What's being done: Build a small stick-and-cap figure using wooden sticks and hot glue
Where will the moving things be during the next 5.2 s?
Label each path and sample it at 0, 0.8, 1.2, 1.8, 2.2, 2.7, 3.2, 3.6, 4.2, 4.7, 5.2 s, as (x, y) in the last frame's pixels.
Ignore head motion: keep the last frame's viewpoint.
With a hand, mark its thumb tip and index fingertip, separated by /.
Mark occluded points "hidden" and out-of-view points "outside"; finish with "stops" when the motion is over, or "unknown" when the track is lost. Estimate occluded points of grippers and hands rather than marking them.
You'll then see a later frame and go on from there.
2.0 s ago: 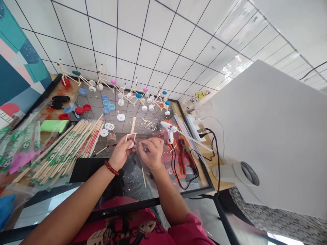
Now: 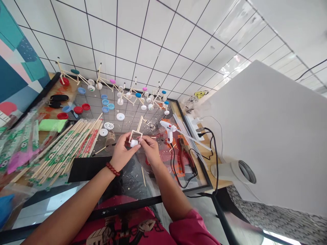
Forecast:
wooden stick fork frame with white cap wheel: (137, 133) (138, 142) (139, 143) (139, 144) (139, 144) (139, 144) (139, 144) (137, 141) (140, 144) stops
left hand: (140, 144)/(134, 134) (138, 140)/(135, 148) (139, 142)/(136, 148) (139, 141)/(136, 149) (139, 141)/(135, 148) (140, 142)/(137, 149) (140, 142)/(137, 150) (137, 137)/(135, 146) (140, 142)/(137, 148) stops
right hand: (139, 138)/(136, 140) (143, 138)/(143, 138) (142, 138)/(143, 143) (141, 137)/(142, 141) (141, 137)/(141, 141) (143, 137)/(141, 141) (142, 137)/(141, 142) (150, 134)/(149, 138) (144, 137)/(144, 138) stops

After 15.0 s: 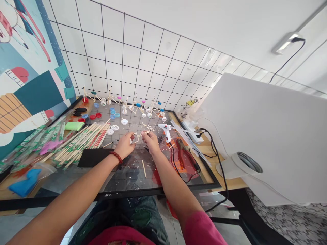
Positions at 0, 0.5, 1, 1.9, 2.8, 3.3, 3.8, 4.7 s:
left hand: (134, 143)/(136, 135) (133, 143)/(136, 134) (133, 144)/(136, 135) (137, 141)/(138, 132) (141, 135)/(140, 142) stops

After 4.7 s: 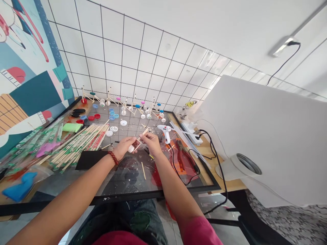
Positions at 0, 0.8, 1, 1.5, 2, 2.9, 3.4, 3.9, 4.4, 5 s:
left hand: (140, 136)/(139, 145) (138, 134)/(138, 144) (139, 135)/(138, 144) (142, 140)/(139, 144) (143, 142)/(139, 144) (134, 132)/(129, 136) (135, 134)/(129, 136) (139, 137)/(134, 137) (141, 143)/(136, 145) (140, 141)/(136, 145)

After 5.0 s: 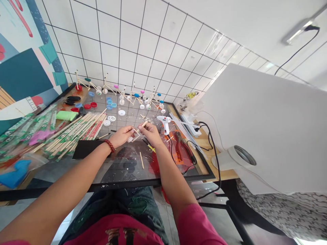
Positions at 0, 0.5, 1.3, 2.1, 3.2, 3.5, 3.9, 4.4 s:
left hand: (138, 131)/(134, 135) (136, 131)/(134, 136) (139, 139)/(137, 132) (136, 137)/(136, 132) stops

